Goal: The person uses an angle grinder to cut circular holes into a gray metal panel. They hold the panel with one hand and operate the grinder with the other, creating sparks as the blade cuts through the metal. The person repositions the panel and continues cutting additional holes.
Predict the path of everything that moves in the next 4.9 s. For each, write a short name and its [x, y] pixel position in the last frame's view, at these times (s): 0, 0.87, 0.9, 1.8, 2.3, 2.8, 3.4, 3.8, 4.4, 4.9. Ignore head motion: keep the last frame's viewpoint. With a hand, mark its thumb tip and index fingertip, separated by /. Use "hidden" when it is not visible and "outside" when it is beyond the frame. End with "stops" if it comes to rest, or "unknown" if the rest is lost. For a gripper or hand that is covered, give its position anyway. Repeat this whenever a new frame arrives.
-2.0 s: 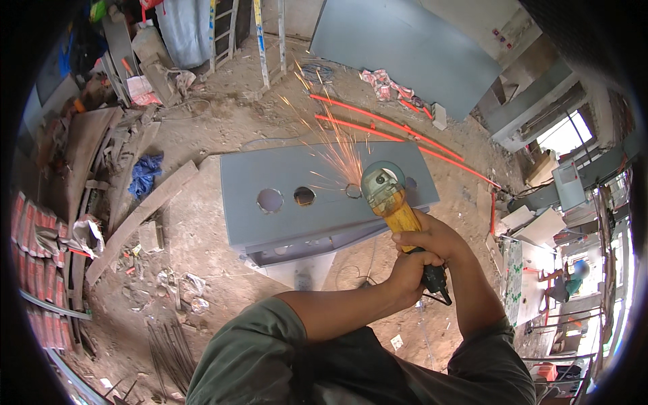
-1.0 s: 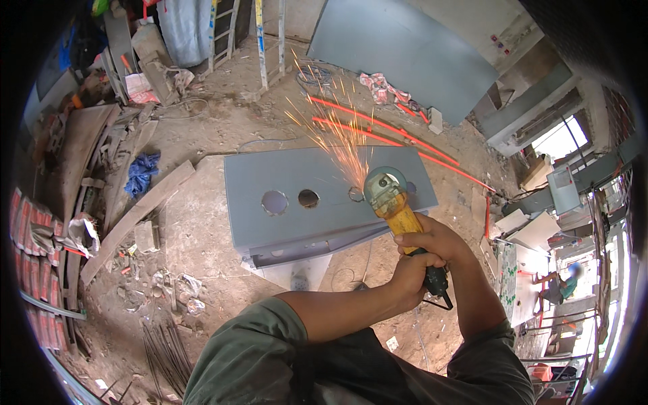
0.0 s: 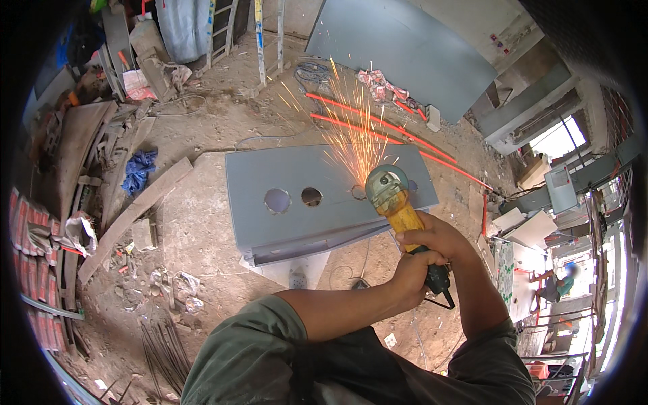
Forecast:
yellow angle grinder: [405, 220] [414, 216] [418, 215] [457, 214] [458, 197] [432, 193] [416, 197] [415, 196] [410, 195] [415, 194]
left hand: [441, 259]/[444, 255] [444, 263]/[445, 254] [445, 264]/[446, 254] [434, 264]/[421, 232] [444, 261]/[431, 222] [270, 181]/[249, 164] [274, 179]/[252, 167] [277, 181]/[253, 168] [263, 182]/[247, 168] [260, 182]/[247, 169]
right hand: [399, 237]/[396, 225] [407, 234]/[403, 219] [411, 234]/[406, 219] [443, 218]/[443, 212] [446, 207]/[443, 193] [444, 213]/[441, 184] [435, 215]/[424, 186] [432, 216]/[423, 188] [428, 214]/[418, 184] [419, 227]/[414, 204]

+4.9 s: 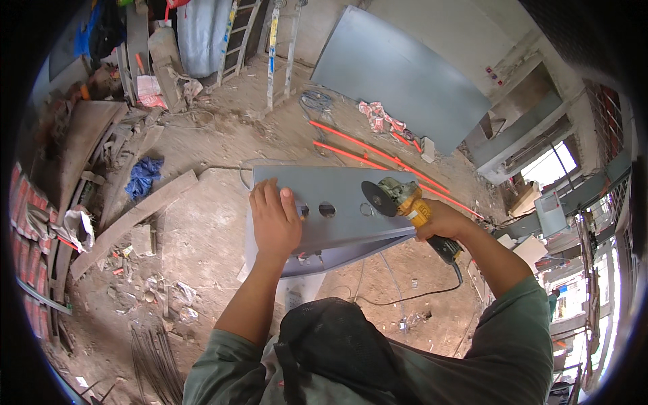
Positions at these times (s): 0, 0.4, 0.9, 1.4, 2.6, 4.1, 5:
yellow angle grinder: [415, 211] [409, 216] [409, 217] [408, 218] [405, 237] [412, 237] [439, 310]
gray metal panel box with holes: [340, 213] [338, 210] [337, 210] [334, 211] [343, 220] [339, 215] [321, 210]
left hand: [289, 190]/[275, 179] [292, 190]/[278, 179] [296, 189]/[280, 178] [296, 191]/[280, 179] [302, 171]/[294, 164] [308, 178]/[298, 165] [276, 160]/[260, 159]
right hand: [418, 238]/[414, 220] [411, 245]/[405, 225] [413, 245]/[406, 224] [412, 246]/[408, 229] [395, 261]/[399, 245] [394, 260]/[402, 251] [429, 319]/[434, 301]

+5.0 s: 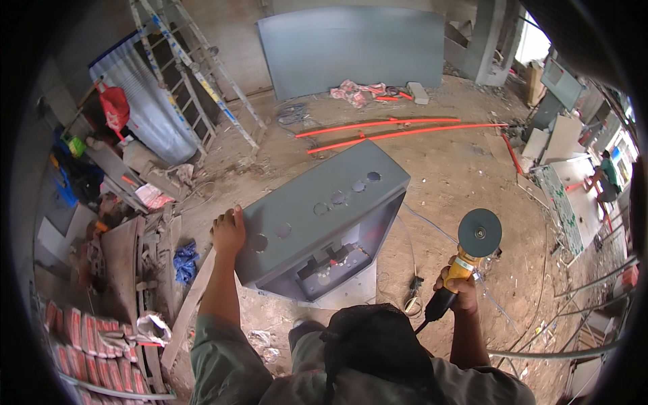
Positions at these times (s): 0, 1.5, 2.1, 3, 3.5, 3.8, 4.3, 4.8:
yellow angle grinder: [461, 269] [359, 177] [361, 177] [364, 179] [363, 172] stops
left hand: [239, 209]/[233, 213] [230, 244]/[231, 252] [231, 242]/[232, 250] stops
right hand: [450, 284]/[451, 260] [378, 192]/[364, 185] [378, 190]/[365, 184] stops

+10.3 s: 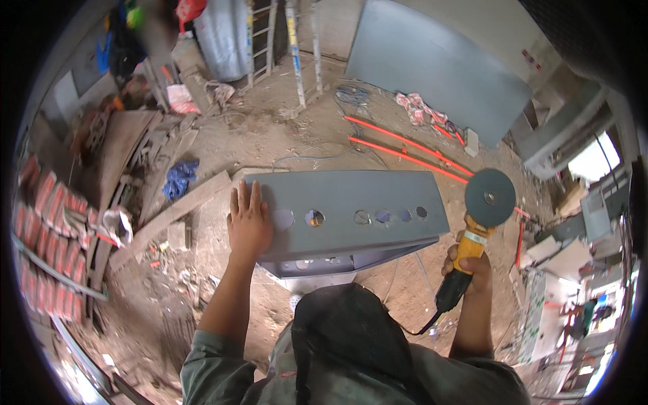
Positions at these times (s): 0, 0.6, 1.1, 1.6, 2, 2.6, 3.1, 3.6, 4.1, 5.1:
yellow angle grinder: [471, 246] [448, 327] [420, 337] [386, 274] [384, 261] [387, 265] [390, 270] [404, 281] [394, 266] [393, 265]
gray metal panel box with holes: [340, 219] [341, 220] [342, 217] [338, 216] [335, 208] [330, 206] [318, 201] [318, 206] [340, 213] [329, 202]
left hand: [262, 205]/[253, 183] [266, 203]/[259, 182] [278, 179]/[273, 163] [292, 191]/[293, 182] [293, 192]/[297, 183] [294, 197]/[298, 187] [299, 194]/[300, 192] [298, 198]/[302, 197] [294, 186]/[302, 184] [293, 190]/[299, 188]
right hand: [462, 262]/[459, 236] [435, 335]/[441, 317] [402, 345]/[411, 333] [362, 279]/[381, 276] [358, 269]/[377, 271] [360, 273]/[377, 275] [372, 283]/[379, 279] [386, 298]/[397, 291] [367, 273]/[388, 272] [370, 283]/[384, 279]

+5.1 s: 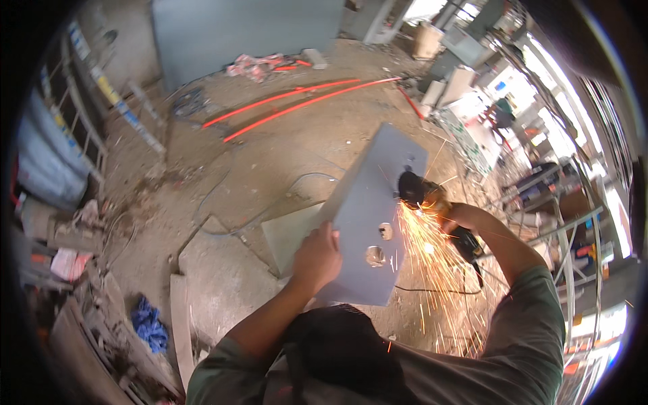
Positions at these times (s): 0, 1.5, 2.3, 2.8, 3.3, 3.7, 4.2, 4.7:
yellow angle grinder: [440, 210] [442, 217] [445, 213] [467, 219] [459, 258] [470, 261] [486, 272] [498, 316]
gray metal panel box with holes: [375, 215] [380, 213] [373, 218] [381, 212] [359, 210] [346, 209] [387, 211] [387, 211]
left hand: [335, 235]/[328, 227] [334, 235]/[327, 227] [339, 234]/[333, 230] [334, 233]/[327, 226] [313, 228]/[303, 227] [304, 233]/[286, 222] [474, 303]/[474, 276] [479, 327]/[484, 312]
right hand: [442, 231]/[441, 221] [439, 235]/[440, 225] [442, 228]/[440, 224] [461, 235]/[460, 224] [455, 270]/[450, 252] [468, 271]/[461, 257] [485, 272]/[482, 265] [494, 312]/[489, 311]

